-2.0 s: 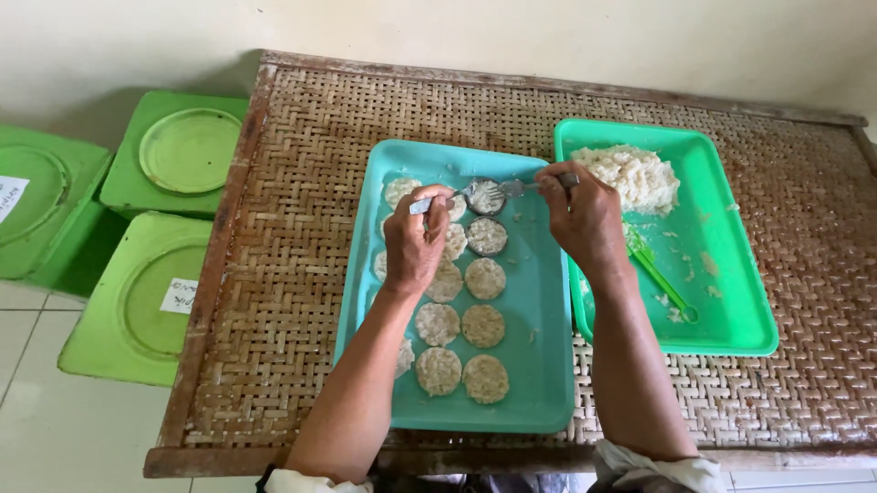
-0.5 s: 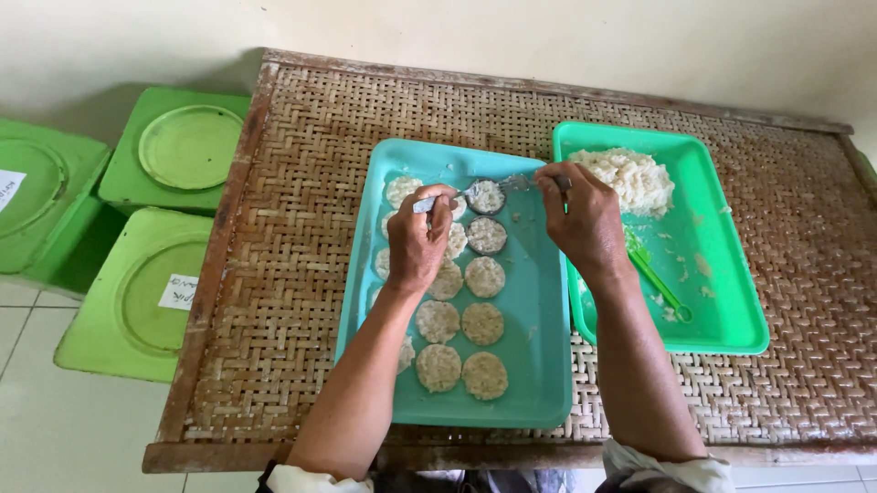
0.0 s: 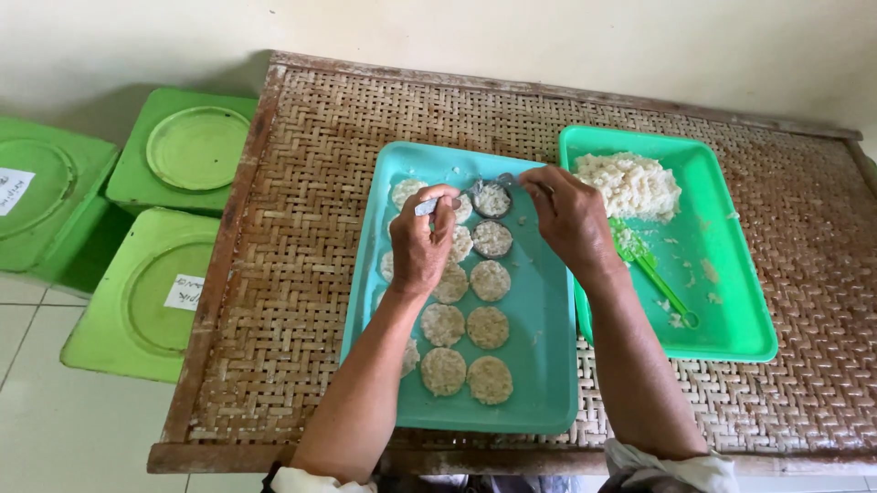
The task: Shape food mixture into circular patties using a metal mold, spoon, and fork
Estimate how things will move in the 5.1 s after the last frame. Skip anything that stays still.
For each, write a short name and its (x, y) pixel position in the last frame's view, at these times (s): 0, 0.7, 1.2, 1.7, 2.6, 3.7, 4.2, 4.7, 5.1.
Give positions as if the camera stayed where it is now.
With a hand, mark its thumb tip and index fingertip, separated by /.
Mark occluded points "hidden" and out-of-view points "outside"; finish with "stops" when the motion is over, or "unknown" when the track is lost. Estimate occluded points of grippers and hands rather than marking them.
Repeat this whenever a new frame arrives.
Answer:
metal fork: (526, 182) (520, 194) (522, 194) (519, 190) (677, 224) (648, 216) (561, 188) (534, 199) (559, 197)
right hand: (529, 184)/(518, 183) (527, 201)/(516, 200) (530, 200)/(519, 200) (537, 191)/(525, 188) (711, 227)/(696, 224) (684, 218)/(675, 217) (585, 183)/(576, 184) (543, 202)/(533, 196) (575, 198)/(563, 191)

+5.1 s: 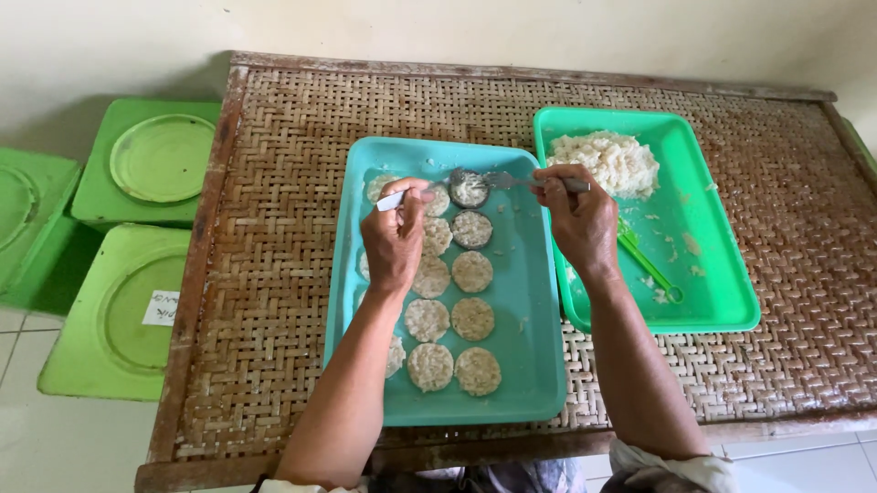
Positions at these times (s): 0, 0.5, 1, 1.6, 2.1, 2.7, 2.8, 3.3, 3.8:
metal fork: (534, 182) (511, 176) (515, 177) (522, 183) (530, 174) (507, 174) (507, 176) (533, 171) (537, 169)
right hand: (551, 182)/(539, 176) (540, 173)/(526, 171) (540, 170)/(527, 172) (545, 176)/(530, 179) (555, 167)/(538, 168) (537, 163)/(520, 166) (536, 165)/(520, 168) (559, 161)/(544, 166) (555, 163)/(541, 163)

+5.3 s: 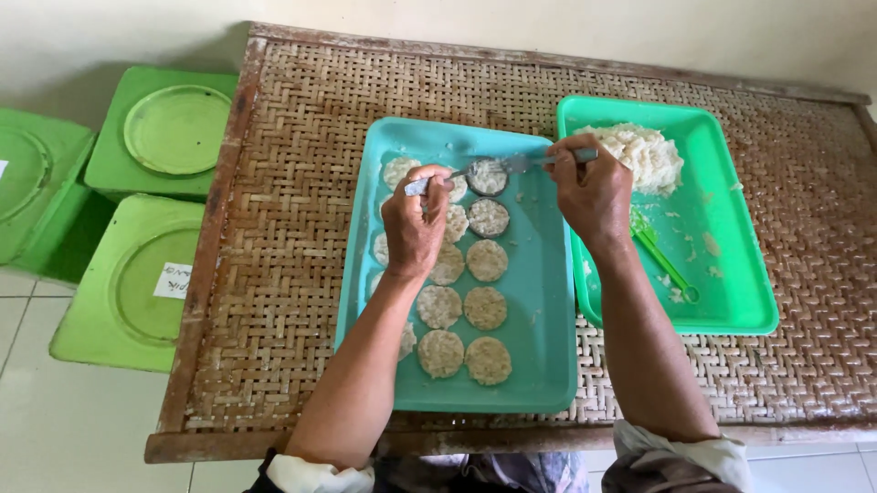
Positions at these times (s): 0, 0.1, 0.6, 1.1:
metal fork: (543, 160) (544, 164) (545, 171) (569, 178)
right hand: (565, 156)/(548, 156) (565, 162)/(548, 160) (566, 166)/(551, 167) (592, 185)/(580, 180)

